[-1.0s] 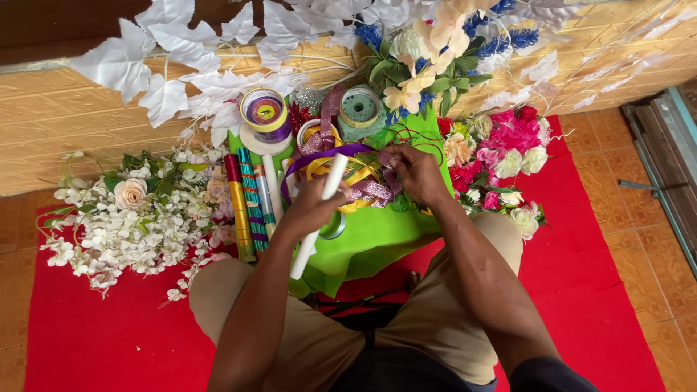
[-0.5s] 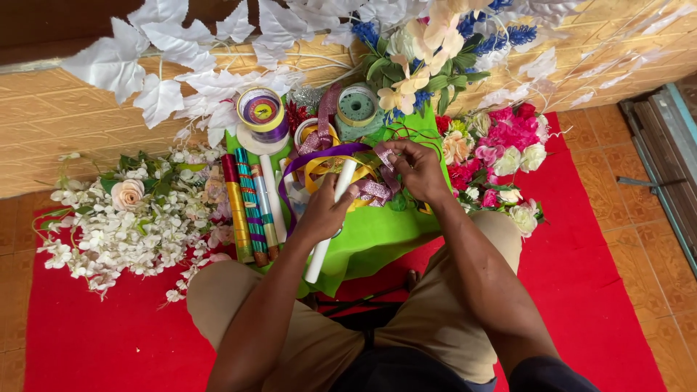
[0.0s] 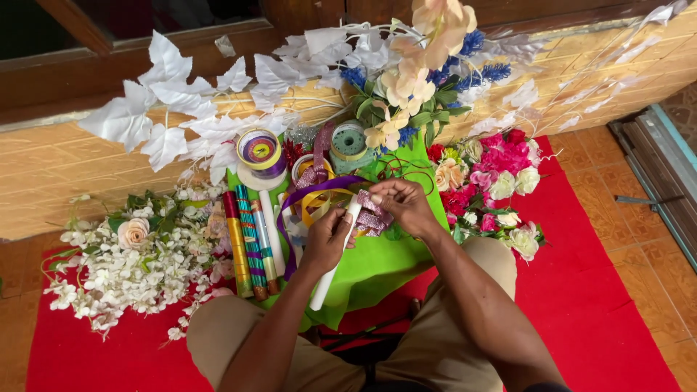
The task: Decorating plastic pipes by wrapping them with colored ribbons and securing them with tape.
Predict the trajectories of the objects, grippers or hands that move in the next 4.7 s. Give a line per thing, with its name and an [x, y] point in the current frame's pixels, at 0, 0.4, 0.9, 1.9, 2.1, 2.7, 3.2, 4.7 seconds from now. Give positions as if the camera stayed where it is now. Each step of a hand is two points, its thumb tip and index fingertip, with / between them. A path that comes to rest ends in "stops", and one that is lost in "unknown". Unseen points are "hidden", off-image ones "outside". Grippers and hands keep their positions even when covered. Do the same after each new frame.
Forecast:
white plastic pipe: [337, 253] [341, 249] [341, 249] [343, 260] [339, 253] [334, 249] [329, 225] [335, 225]
pink glitter ribbon: [370, 216] [375, 214] [372, 214] [352, 216] [350, 215] [327, 225] [342, 216] [321, 176]
pale yellow tape roll: [350, 142] [350, 142] [350, 142] [350, 142] [350, 142] [348, 140] [356, 180] [322, 202]
left hand: [348, 217]/[352, 220] [351, 218]/[344, 205] [356, 219]/[356, 200] [358, 223]/[353, 206] [348, 215]/[341, 198] [333, 210]/[321, 196] [327, 195]/[300, 177] [324, 218]/[327, 203]
right hand: [374, 199]/[372, 189] [370, 202]/[369, 191] [367, 205]/[366, 197] [363, 206]/[357, 194] [365, 195]/[358, 189] [355, 166]/[351, 159] [371, 197]/[365, 190] [405, 213]/[415, 205]

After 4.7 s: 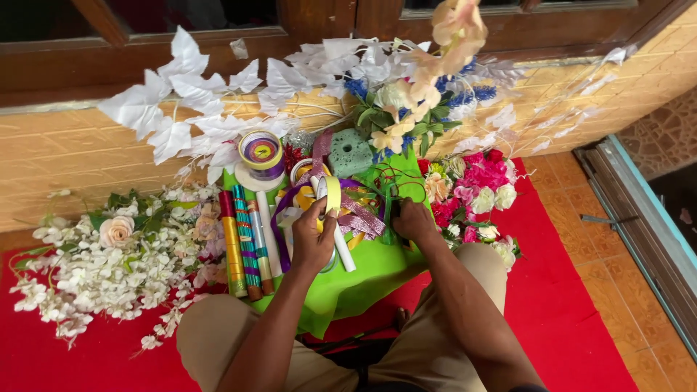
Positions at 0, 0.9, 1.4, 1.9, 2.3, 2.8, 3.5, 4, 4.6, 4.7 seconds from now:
pale yellow tape roll: [329, 198] [337, 199] [359, 219] [350, 203] [354, 203] [356, 197] [352, 195] [338, 192] stops
small black scissors: [394, 207] [400, 201] [383, 209] [379, 206] [376, 209] [381, 208] [384, 208] [368, 211] [364, 214] [361, 212]
left hand: [330, 213]/[333, 199] [337, 213]/[342, 202] [350, 216]/[359, 206] [350, 209]/[346, 204] [346, 207]/[346, 210] [351, 208]/[353, 210] [354, 215]/[354, 201] [335, 206]/[336, 191] stops
right hand: [398, 218]/[407, 211] [405, 219]/[402, 223] [371, 228]/[375, 227] [361, 217]/[362, 220] [360, 217]/[362, 223] [362, 215]/[364, 222] [364, 214]/[362, 217] [373, 210]/[362, 224] [369, 217]/[357, 214] [369, 215]/[358, 213]

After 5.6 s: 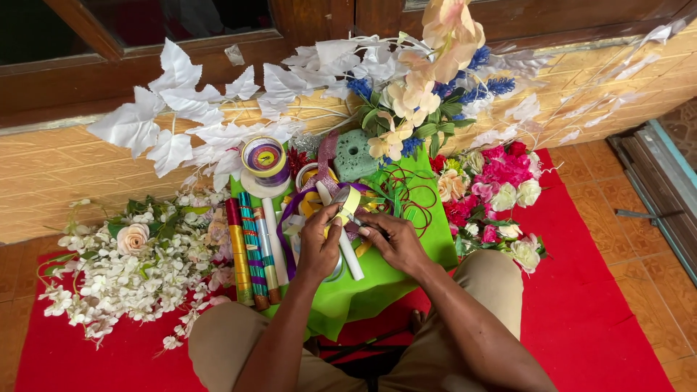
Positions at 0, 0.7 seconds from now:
right hand: [364, 230]/[357, 221] [365, 236]/[362, 205]

